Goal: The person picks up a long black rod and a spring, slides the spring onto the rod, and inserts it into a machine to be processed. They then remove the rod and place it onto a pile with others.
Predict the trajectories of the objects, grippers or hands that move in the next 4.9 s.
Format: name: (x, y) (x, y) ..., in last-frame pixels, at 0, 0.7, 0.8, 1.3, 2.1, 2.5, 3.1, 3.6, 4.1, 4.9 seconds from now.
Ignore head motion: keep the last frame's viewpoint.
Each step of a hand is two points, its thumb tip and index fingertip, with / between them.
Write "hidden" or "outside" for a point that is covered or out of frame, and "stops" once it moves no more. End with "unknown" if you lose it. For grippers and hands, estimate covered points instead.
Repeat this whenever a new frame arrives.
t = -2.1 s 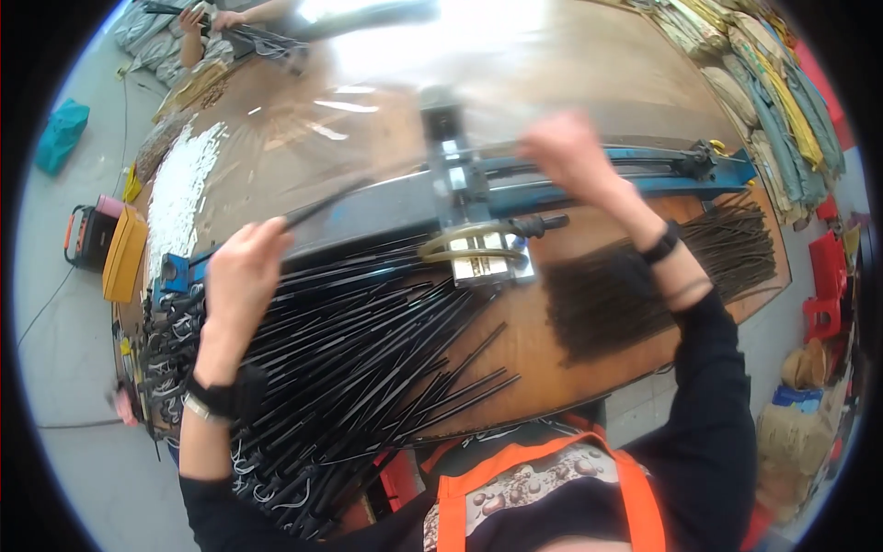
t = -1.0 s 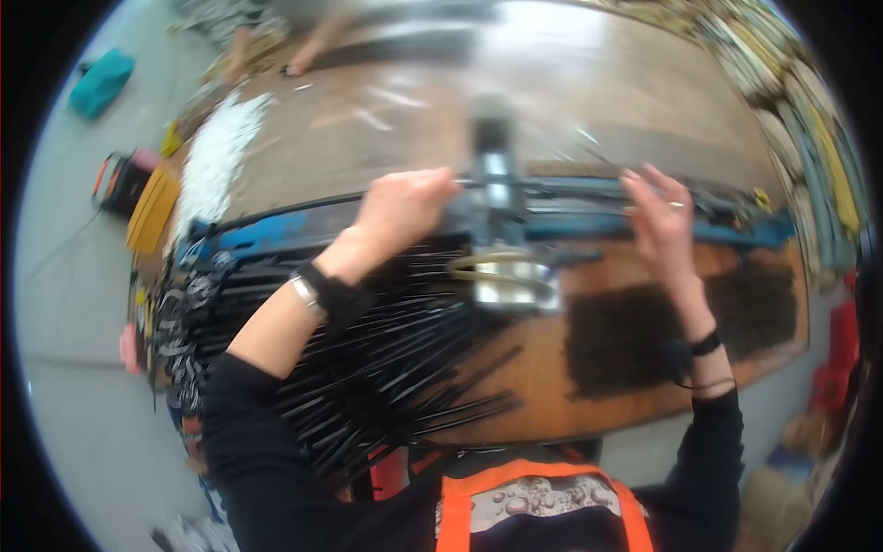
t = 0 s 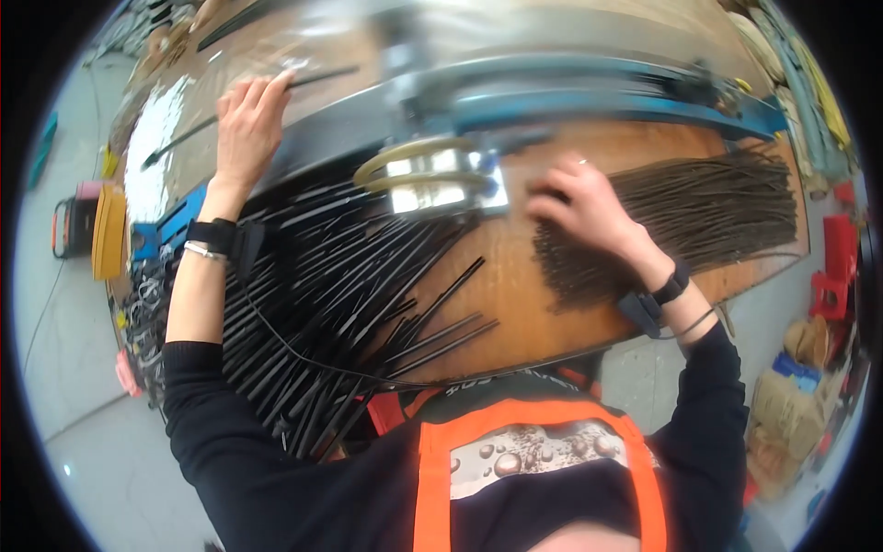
long black rod: (243, 106) (278, 99) stops
long black rod: hidden hidden hidden hidden (524, 257) (594, 78) (525, 75) (425, 87) (216, 86) (141, 196)
long coil spring: hidden hidden hidden (707, 189) (712, 226) (743, 172) (722, 164) (684, 158) (587, 48) (303, 19)
left hand: (290, 98)/(286, 95) (374, 249)/(391, 228) (384, 249)/(404, 225) (378, 258)/(411, 221) (531, 260)/(572, 224) (591, 101)/(630, 84) (540, 81)/(582, 64) (451, 103)/(502, 72) (259, 78)/(265, 37) (153, 183)/(147, 163)
right hand: (537, 204)/(539, 185) (559, 176)/(563, 168) (567, 177)/(571, 169) (574, 206)/(578, 196) (616, 247)/(619, 220) (687, 151)/(704, 114) (664, 143)/(665, 112) (606, 137)/(605, 107) (618, 84)/(617, 66) (361, 65)/(361, 62)

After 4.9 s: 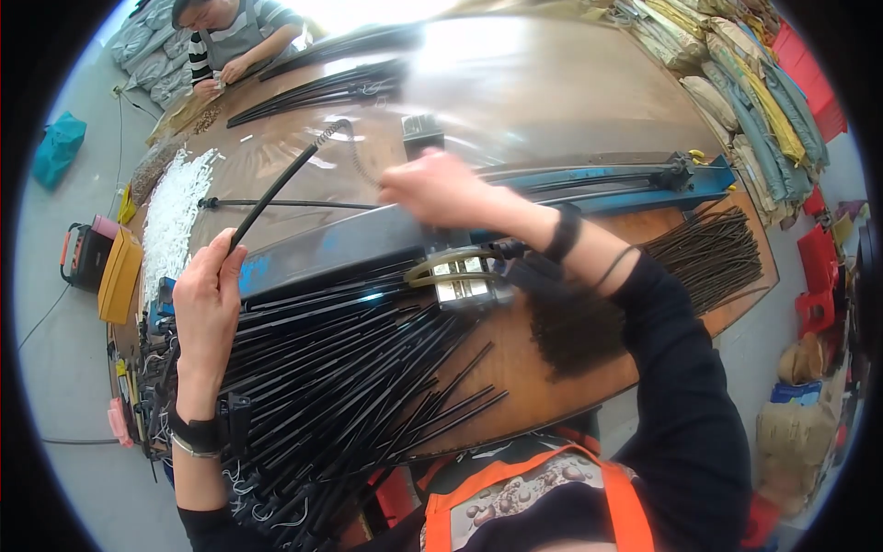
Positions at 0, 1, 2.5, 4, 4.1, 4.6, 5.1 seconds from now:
long black rod: (221, 259) (279, 247) hidden (335, 197) stops
long black rod: hidden hidden hidden (553, 309) (564, 304) (572, 311) (594, 260)
long coil spring: (362, 141) (538, 185) hidden hidden hidden hidden hidden
long coil spring: hidden hidden hidden (688, 283) (698, 287) (689, 287) (709, 260)
left hand: (235, 251)/(229, 232) (384, 222)/(364, 230) (382, 365)/(370, 364) (580, 311)/(589, 297) (589, 311)/(593, 299) (603, 312)/(594, 305) (618, 268)/(625, 251)
right hand: (406, 189)/(404, 186) (582, 189)/(584, 190) (536, 310)/(534, 299) (623, 307)/(619, 286) (634, 308)/(633, 287) (631, 312)/(625, 277) (649, 264)/(670, 220)

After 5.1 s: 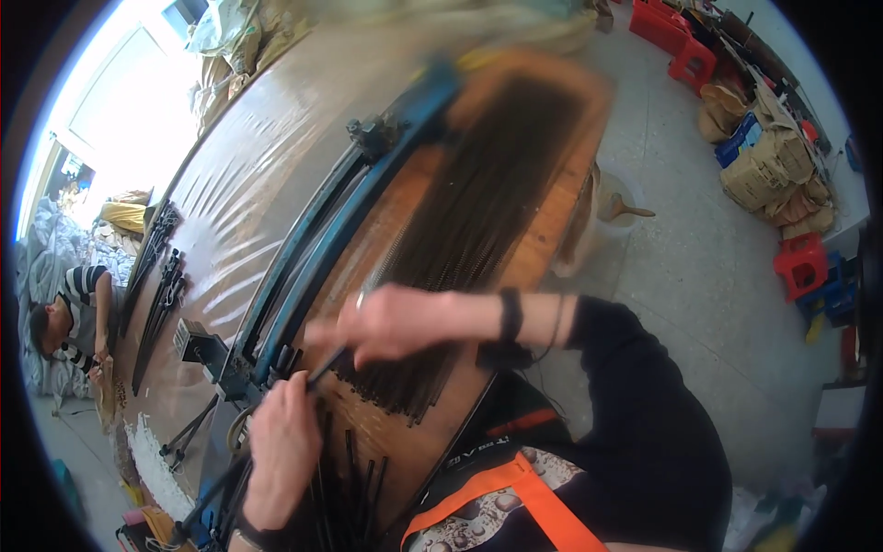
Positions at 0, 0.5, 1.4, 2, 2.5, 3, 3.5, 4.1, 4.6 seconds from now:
long black rod: (265, 433) (266, 335) (251, 350) (266, 369) (222, 383) (207, 466) (214, 489) (154, 523) (178, 538)
long coil spring: (421, 255) (462, 175) (429, 168) (451, 195) (412, 253) (327, 341) (334, 339) (148, 340) (158, 417)
left hand: (305, 399)/(300, 378) (301, 312)/(302, 281) (283, 334)/(283, 307) (297, 350)/(302, 325) (245, 367)/(246, 339) (226, 453)/(219, 431) (235, 471)/(230, 451) (157, 519)/(146, 510) (180, 534)/(170, 526)
right hand: (351, 342)/(311, 306) (387, 216)/(369, 188) (425, 159)/(423, 153) (432, 170)/(437, 177) (339, 275)/(331, 266) (278, 350)/(284, 350) (313, 374)/(305, 353) (206, 406)/(203, 401) (200, 446)/(202, 437)

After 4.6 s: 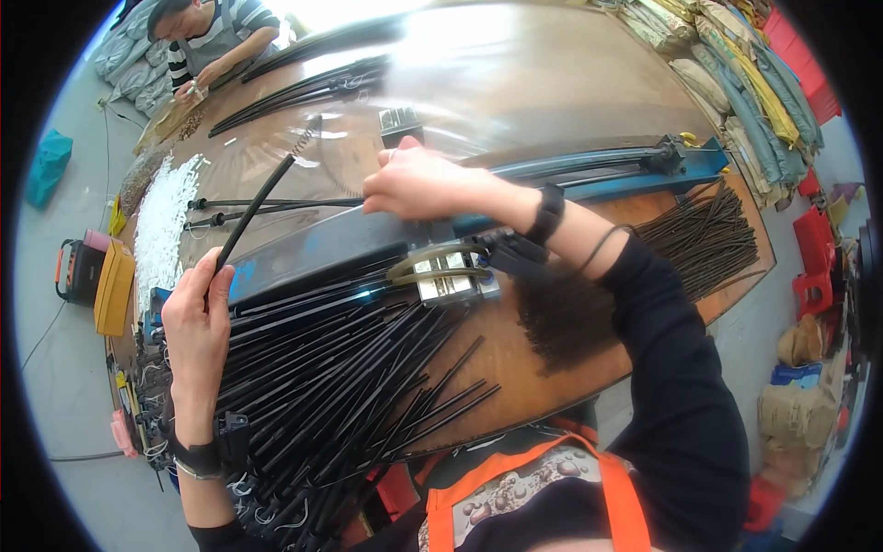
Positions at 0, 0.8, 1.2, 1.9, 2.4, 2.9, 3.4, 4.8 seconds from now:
long black rod: (212, 276) (261, 256) (270, 254) (301, 244) (272, 189) hidden hidden hidden
long coil spring: (352, 132) (514, 181) (522, 185) hidden hidden hidden hidden hidden
long coil spring: hidden hidden hidden hidden hidden (595, 298) (598, 340) (719, 231)
black machine lever: (519, 234) (519, 234) (519, 234) (509, 255) (518, 238) stops
left hand: (223, 273)/(215, 252) (354, 228)/(341, 231) (366, 225)/(351, 232) (385, 207)/(369, 213) (321, 194)/(322, 190) (396, 360)/(393, 359) (400, 415)/(396, 404) (625, 215)/(637, 205)
right hand: (372, 203)/(381, 197) (563, 174)/(572, 177) (571, 179)/(571, 176) (518, 254)/(513, 231) (549, 346)/(532, 313) (506, 340)/(509, 329) (495, 354)/(498, 353) (693, 214)/(707, 186)

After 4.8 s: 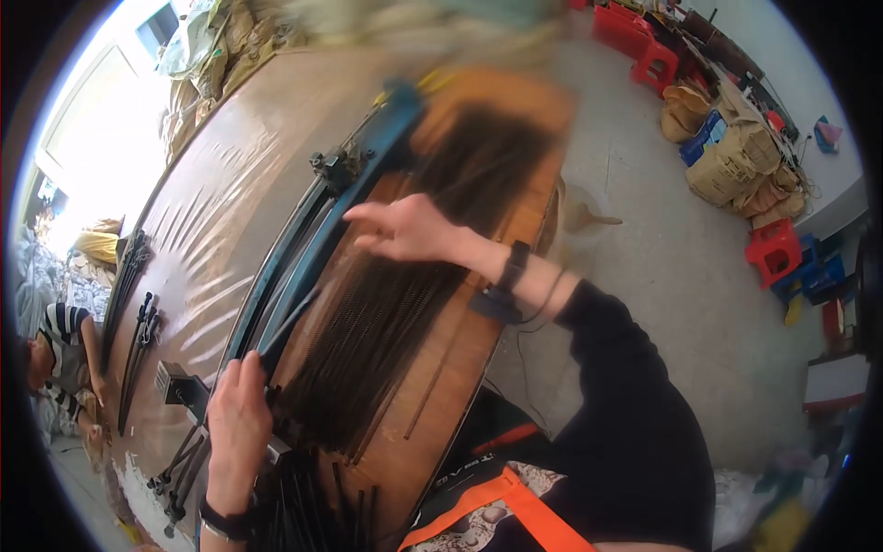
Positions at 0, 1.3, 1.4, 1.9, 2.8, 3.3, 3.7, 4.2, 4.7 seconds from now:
long black rod: (230, 400) (208, 517) (208, 510) (183, 534) outside (182, 540) (185, 545) (182, 522) (181, 517)
long coil spring: (407, 221) (308, 379) (286, 367) (240, 393) (139, 463) (225, 385) (222, 394) hidden hidden
left hand: (264, 376)/(264, 356) (221, 501)/(208, 478) (226, 497)/(211, 472) (197, 516)/(185, 503) outside (192, 494)/(190, 494) (192, 500)/(192, 496) (189, 477)/(190, 482) (188, 472)/(188, 480)
right hand: (361, 245)/(343, 205) (273, 409)/(268, 400) (262, 412)/(254, 401) (255, 393)/(243, 382) (183, 468)/(183, 463) (228, 362)/(232, 355) (223, 376)/(230, 368) (247, 425)/(223, 424) (256, 441)/(244, 433)

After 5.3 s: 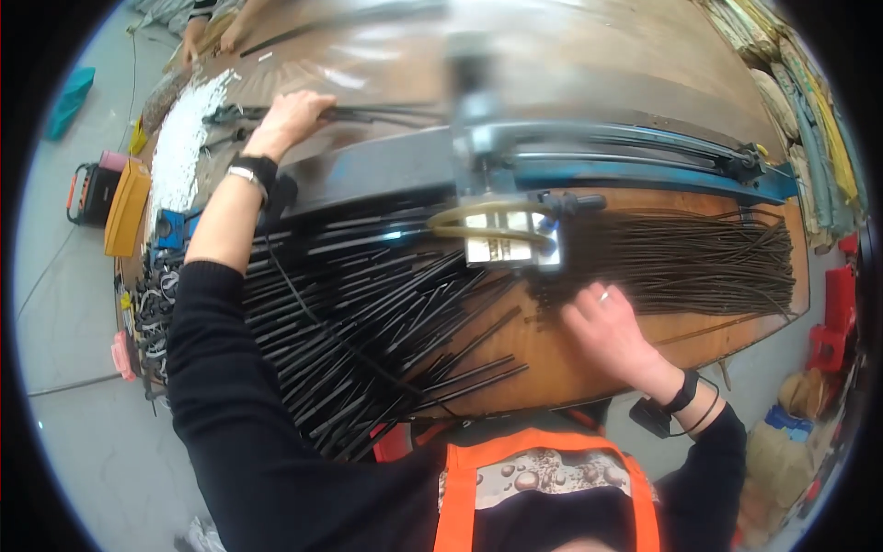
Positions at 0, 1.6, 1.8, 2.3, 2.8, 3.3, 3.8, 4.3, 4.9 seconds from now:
long black rod: hidden (474, 335) (545, 307) (713, 182) (730, 175) (712, 181) (673, 175) (575, 156) (238, 95)
long coil spring: hidden (721, 337) (731, 311) (786, 261) (789, 257) (788, 246) (765, 249) (749, 246) outside
left hand: (326, 128)/(329, 110) (521, 335)/(552, 312) (575, 309)/(603, 287) (715, 191)/(736, 189) (733, 199)/(748, 192) (712, 196)/(739, 188) (680, 187)/(708, 177) (606, 178)/(649, 164) (267, 92)/(271, 40)
right hand: (580, 328)/(577, 320) (623, 310)/(624, 295) (656, 287)/(659, 268) (749, 228)/(761, 203) (760, 220)/(766, 203) (767, 211)/(769, 201) (743, 217)/(746, 202) (712, 221)/(713, 194) (538, 93)/(531, 86)

